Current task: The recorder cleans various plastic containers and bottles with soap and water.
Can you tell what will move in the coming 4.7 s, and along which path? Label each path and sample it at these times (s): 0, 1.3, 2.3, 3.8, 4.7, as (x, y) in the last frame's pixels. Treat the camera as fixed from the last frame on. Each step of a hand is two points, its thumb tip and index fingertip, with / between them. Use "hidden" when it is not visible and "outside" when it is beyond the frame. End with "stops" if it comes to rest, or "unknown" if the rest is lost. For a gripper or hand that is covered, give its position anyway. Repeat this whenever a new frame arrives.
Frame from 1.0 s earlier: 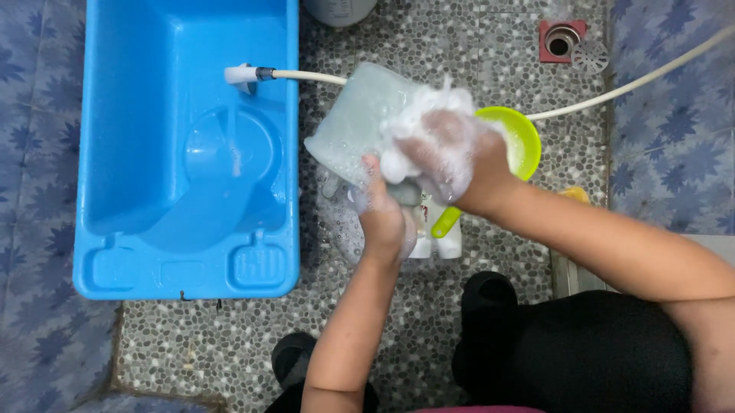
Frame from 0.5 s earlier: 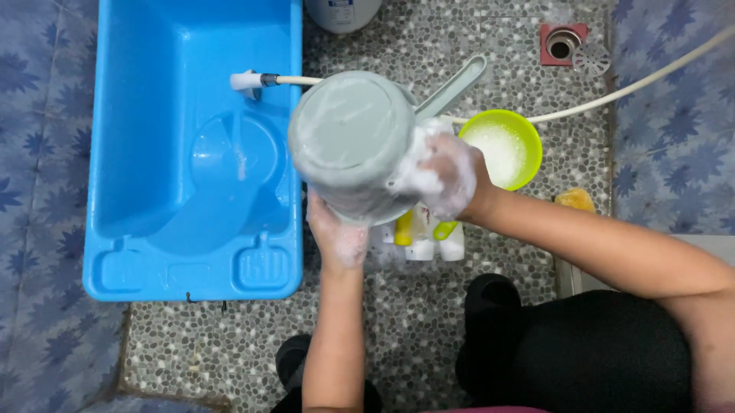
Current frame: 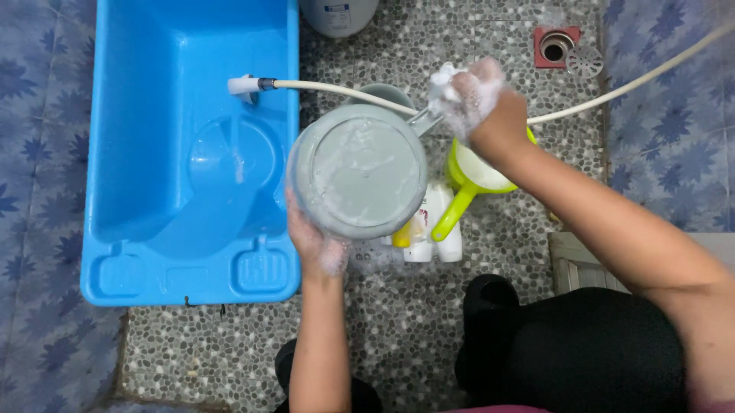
grey plastic water dipper: (359, 170) (389, 225) (302, 160) (377, 142) (390, 136)
white soapy scrubbing sponge: (457, 94) (472, 188) (424, 206) (399, 150) (437, 108)
left hand: (289, 185)/(313, 156) (322, 186)/(322, 194) (365, 178)/(384, 166) (395, 216)/(397, 213) (397, 210)/(403, 207)
right hand: (432, 108)/(445, 92) (417, 158)/(415, 172) (447, 109)/(444, 122) (403, 204)/(392, 180) (415, 135)/(411, 120)

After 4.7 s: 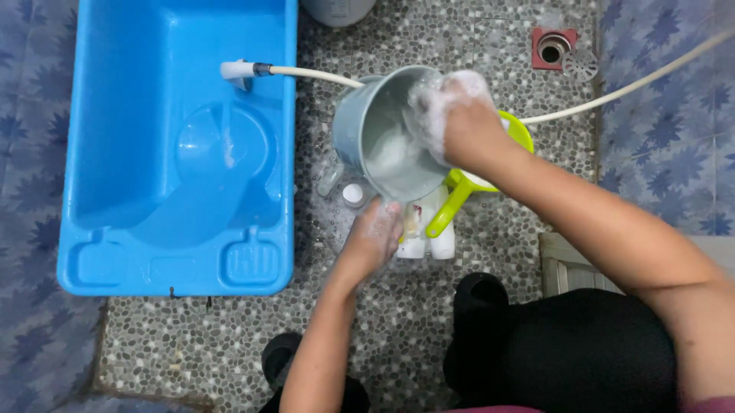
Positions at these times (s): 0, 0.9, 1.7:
grey plastic water dipper: (393, 132) (448, 139) (456, 12)
white soapy scrubbing sponge: (442, 106) (450, 150) (475, 67)
left hand: (397, 206)/(402, 204) (442, 213)/(437, 204) (351, 116)/(339, 95)
right hand: (418, 132)/(415, 117) (426, 164)/(428, 145) (453, 77)/(459, 64)

